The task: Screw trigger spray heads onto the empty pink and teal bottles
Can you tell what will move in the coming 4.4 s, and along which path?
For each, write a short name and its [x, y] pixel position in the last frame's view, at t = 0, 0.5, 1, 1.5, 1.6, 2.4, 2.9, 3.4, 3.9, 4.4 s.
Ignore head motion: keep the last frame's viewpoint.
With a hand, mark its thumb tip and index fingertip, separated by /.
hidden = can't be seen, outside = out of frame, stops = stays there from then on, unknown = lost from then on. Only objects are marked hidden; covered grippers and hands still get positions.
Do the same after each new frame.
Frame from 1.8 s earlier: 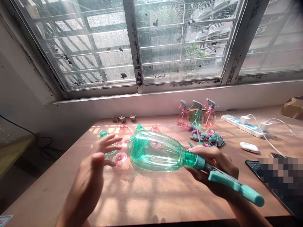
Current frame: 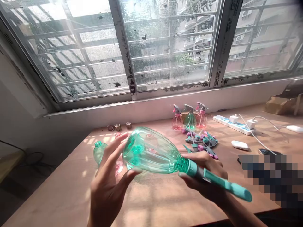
translucent teal bottle: [152, 152] [151, 154] [150, 155] [148, 155] [145, 156] [151, 151] [151, 152] [151, 149] [151, 151] [152, 151]
teal and grey trigger spray head: [216, 180] [217, 181] [215, 184] [214, 187] [202, 197] [214, 185] [216, 181] [214, 161] [210, 157] [215, 177]
left hand: [138, 165]/[129, 142] [135, 169]/[132, 146] [132, 167]/[128, 146] [131, 177]/[123, 148] [129, 171]/[122, 147] [135, 160]/[134, 142] [131, 165]/[127, 146] [140, 168]/[127, 143] [137, 166]/[129, 146] [138, 167]/[131, 143]

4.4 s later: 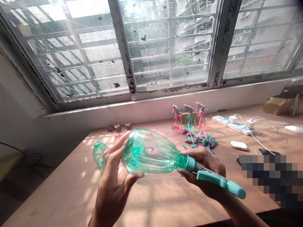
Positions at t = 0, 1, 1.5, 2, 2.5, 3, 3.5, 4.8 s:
translucent teal bottle: [151, 152] [152, 150] [152, 149] [149, 152] [150, 149] [157, 149] [150, 151] [153, 150]
teal and grey trigger spray head: [214, 177] [208, 155] [207, 156] [207, 184] [208, 169] [212, 151] [211, 172] [212, 175]
left hand: [138, 168]/[130, 144] [142, 175]/[131, 145] [137, 166]/[129, 145] [136, 165]/[129, 140] [145, 173]/[129, 139] [144, 167]/[135, 146] [139, 166]/[131, 144] [143, 162]/[134, 141]
right hand: [176, 170]/[183, 158] [182, 157]/[181, 155] [179, 161]/[179, 156] [175, 170]/[180, 158] [177, 165]/[181, 155] [187, 155]/[185, 148] [176, 168]/[181, 156] [178, 167]/[183, 155]

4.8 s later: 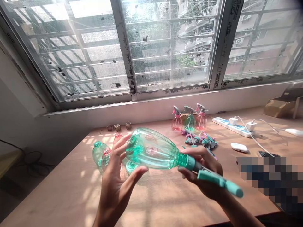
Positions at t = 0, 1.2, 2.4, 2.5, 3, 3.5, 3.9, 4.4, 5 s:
translucent teal bottle: [153, 150] [150, 155] [155, 146] [154, 145] [149, 149] [148, 153] [151, 156] [148, 153] [148, 155]
teal and grey trigger spray head: [212, 176] [210, 184] [206, 151] [205, 154] [202, 172] [197, 188] [213, 165] [207, 186] [208, 185]
left hand: [143, 162]/[134, 141] [139, 164]/[132, 141] [142, 161]/[133, 138] [145, 164]/[134, 138] [134, 159]/[131, 140] [132, 160]/[130, 142] [135, 172]/[128, 148] [133, 164]/[130, 143] [132, 162]/[132, 147]
right hand: [178, 167]/[183, 156] [174, 172]/[180, 161] [181, 153]/[179, 152] [179, 155]/[180, 151] [172, 169]/[178, 157] [174, 174]/[175, 161] [181, 170]/[182, 161] [173, 173]/[178, 162] [175, 175]/[179, 162]

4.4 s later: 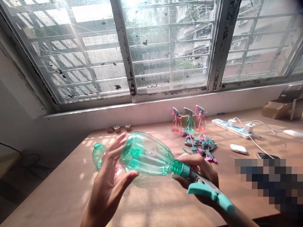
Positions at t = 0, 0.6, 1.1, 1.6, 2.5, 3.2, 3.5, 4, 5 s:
translucent teal bottle: [148, 155] [148, 157] [149, 155] [155, 157] [150, 156] [150, 155] [151, 152] [153, 150] [151, 153]
teal and grey trigger spray head: [206, 187] [208, 187] [209, 187] [217, 165] [211, 193] [209, 191] [210, 183] [211, 175] [207, 186]
left hand: [134, 166]/[130, 144] [133, 164]/[132, 149] [131, 170]/[132, 143] [143, 174]/[132, 149] [135, 168]/[132, 144] [137, 170]/[132, 144] [137, 163]/[133, 142] [145, 168]/[134, 141] [143, 172]/[133, 141]
right hand: [173, 174]/[178, 163] [175, 177]/[179, 164] [176, 172]/[180, 163] [186, 171]/[186, 162] [176, 172]/[183, 161] [176, 171]/[182, 161] [177, 170]/[181, 160] stops

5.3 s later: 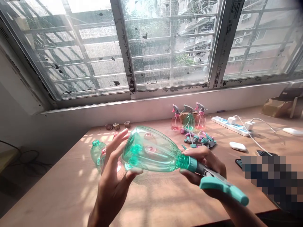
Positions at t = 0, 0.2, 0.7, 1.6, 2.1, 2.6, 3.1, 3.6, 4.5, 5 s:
teal and grey trigger spray head: [216, 180] [218, 163] [215, 184] [219, 169] [213, 178] [201, 184] [205, 178] [217, 165] [213, 182] [211, 168]
left hand: [139, 166]/[132, 140] [140, 170]/[130, 144] [136, 165]/[134, 143] [148, 167]/[137, 141] [139, 165]/[134, 142] [135, 157]/[135, 140] [141, 159]/[136, 136] [141, 165]/[133, 141] [138, 161]/[132, 137] [149, 165]/[134, 135]
right hand: [179, 168]/[185, 157] [186, 167]/[187, 158] [177, 172]/[183, 160] [181, 167]/[186, 158] [176, 172]/[182, 159] [171, 174]/[177, 160] [175, 167]/[179, 158] [184, 162]/[186, 154] [176, 171]/[183, 159] [179, 164]/[184, 154]

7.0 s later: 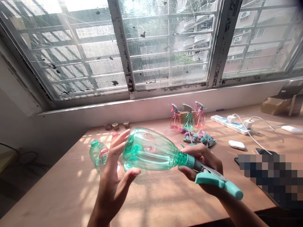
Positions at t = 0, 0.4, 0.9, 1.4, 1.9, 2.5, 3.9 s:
teal and grey trigger spray head: [212, 177] [211, 154] [211, 164] [211, 177] [208, 178] [213, 178] [203, 183]
left hand: [137, 165]/[132, 140] [140, 164]/[131, 143] [137, 163]/[130, 141] [140, 168]/[130, 142] [138, 170]/[129, 145] [136, 172]/[129, 148] [134, 164]/[128, 140]
right hand: [176, 168]/[182, 156] [184, 158]/[184, 149] [176, 163]/[183, 152] [175, 172]/[181, 159] [173, 171]/[181, 158] [175, 172]/[183, 158] [173, 171]/[179, 158]

